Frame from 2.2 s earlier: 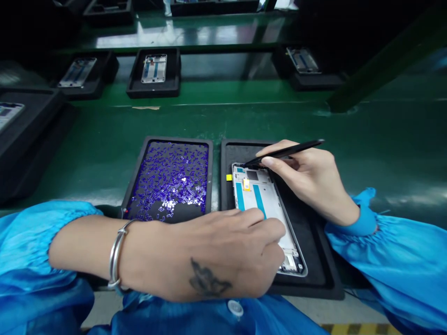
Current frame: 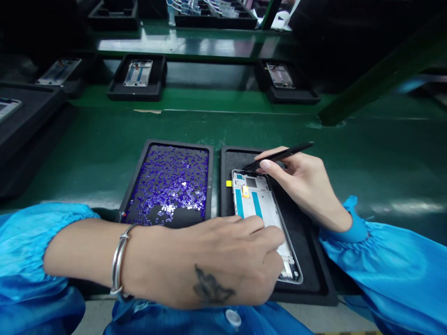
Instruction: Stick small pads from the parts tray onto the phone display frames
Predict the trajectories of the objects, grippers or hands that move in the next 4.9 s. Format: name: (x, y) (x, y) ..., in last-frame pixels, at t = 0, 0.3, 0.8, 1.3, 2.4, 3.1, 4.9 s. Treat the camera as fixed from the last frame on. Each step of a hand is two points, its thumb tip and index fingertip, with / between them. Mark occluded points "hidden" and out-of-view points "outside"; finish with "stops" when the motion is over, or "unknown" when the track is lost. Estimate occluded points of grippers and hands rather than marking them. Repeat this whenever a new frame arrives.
black tweezers: (278, 156) (279, 158) (329, 138) outside outside outside hidden
black foam tray: (279, 228) (279, 228) (279, 228) (283, 223) (216, 83) (196, 77) (196, 77)
silver phone display frame: (263, 224) (264, 224) (256, 220) (260, 209) (208, 81) (189, 76) (189, 76)
black foam tray: (286, 81) (286, 81) (286, 81) (286, 81) (286, 81) (292, 93) (273, 226)
silver phone display frame: (279, 75) (279, 75) (279, 75) (279, 75) (279, 75) (282, 83) (257, 203)
left hand: (259, 261)/(243, 272) (263, 270)/(248, 271) (261, 297)/(246, 271) (254, 276)/(243, 272) (211, 100)/(215, 91) (270, 116)/(272, 107) (150, 228)/(155, 232)
right hand: (260, 161)/(256, 161) (262, 162)/(257, 162) (307, 138)/(297, 137) outside/(427, 106) outside/(423, 107) outside unknown

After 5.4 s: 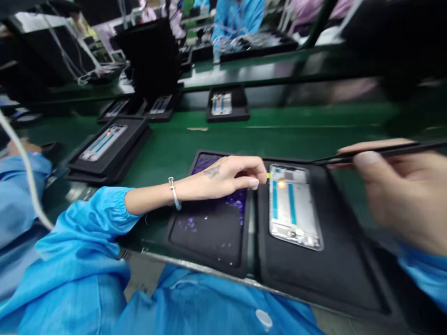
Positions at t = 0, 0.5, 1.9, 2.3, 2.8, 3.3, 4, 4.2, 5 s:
black tweezers: hidden (417, 156) (401, 155) (415, 151) (364, 153) (316, 166) (309, 175) (313, 167) (314, 165)
silver phone display frame: (293, 207) (293, 207) (293, 207) (290, 208) (301, 223) (301, 228) stops
left hand: (260, 184)/(258, 186) (333, 168)/(316, 178) (344, 166)/(323, 178) (298, 254)/(286, 239) (297, 257)/(290, 250) (292, 252)/(278, 260) (292, 252)/(283, 255) (290, 250)/(283, 254) (288, 248)/(283, 257)

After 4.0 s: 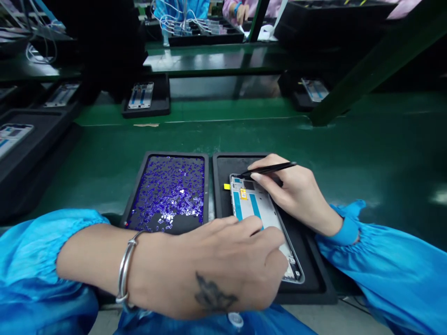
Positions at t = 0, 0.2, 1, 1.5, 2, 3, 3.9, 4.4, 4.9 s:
black tweezers: (267, 169) (271, 160) (271, 158) (270, 157) (272, 157) (278, 163) (280, 152) (278, 152) (279, 156)
right hand: (255, 173)/(250, 169) (256, 167)/(251, 165) (256, 163)/(252, 164) (256, 162)/(253, 163) (256, 162)/(253, 163) (261, 167)/(256, 166) (263, 153)/(263, 160) (263, 154)/(266, 163) (262, 158)/(260, 161)

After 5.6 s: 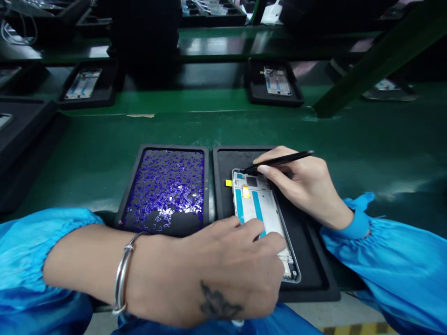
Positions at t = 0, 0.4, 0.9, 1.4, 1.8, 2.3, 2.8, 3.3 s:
black tweezers: (278, 161) (280, 156) (277, 152) (311, 138) (413, 107) outside outside (418, 101)
black foam tray: (275, 224) (275, 224) (275, 224) (275, 224) (284, 234) (259, 160) (201, 87) (154, 77)
silver phone display frame: (263, 223) (265, 223) (265, 224) (272, 229) (288, 240) (259, 154) (192, 86) hidden
left hand: (252, 263)/(249, 267) (252, 265)/(250, 268) (250, 263)/(249, 269) (257, 264)/(248, 262) (257, 285)/(250, 283) (229, 194)/(222, 191) (188, 116)/(190, 105) (221, 98)/(226, 86)
right hand: (260, 167)/(252, 164) (262, 162)/(257, 161) (260, 157)/(256, 158) (288, 141)/(281, 142) (383, 105)/(364, 108) outside/(420, 94) (436, 84)/(395, 96) (398, 96)/(366, 103)

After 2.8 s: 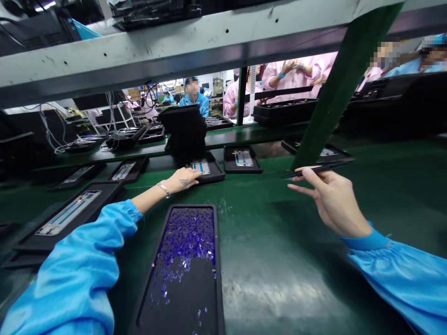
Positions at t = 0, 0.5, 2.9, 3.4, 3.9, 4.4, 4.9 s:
black tweezers: (318, 169) (305, 175) hidden hidden (267, 192) (294, 196) (282, 195)
black foam tray: (205, 168) (177, 167) stops
silver phone display frame: (200, 168) hidden (175, 166) stops
left hand: (198, 185)/(199, 178) (219, 172)/(222, 165) (173, 266)/(170, 264) (175, 262)/(174, 266) (205, 230)/(203, 236) (262, 208)/(259, 215) (264, 208)/(261, 217)
right hand: (303, 169)/(300, 172) (292, 173)/(289, 175) unknown

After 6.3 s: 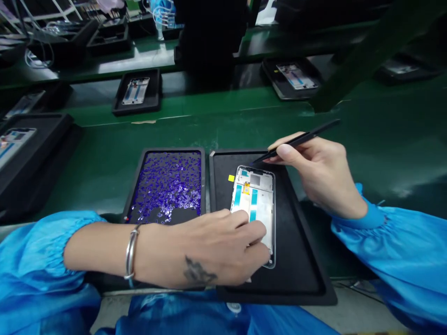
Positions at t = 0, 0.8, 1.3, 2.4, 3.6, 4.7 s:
black tweezers: (296, 141) (276, 153) (273, 158) (273, 153) stops
silver phone display frame: (253, 216) (268, 230) stops
left hand: (250, 259)/(241, 255) (258, 280)/(242, 273) (259, 269)/(244, 266) (261, 271)/(244, 271) (262, 269)/(244, 272) (262, 274)/(245, 273)
right hand: (276, 145)/(272, 147) (256, 160)/(253, 162) (255, 165)/(252, 164) (254, 160)/(252, 161) stops

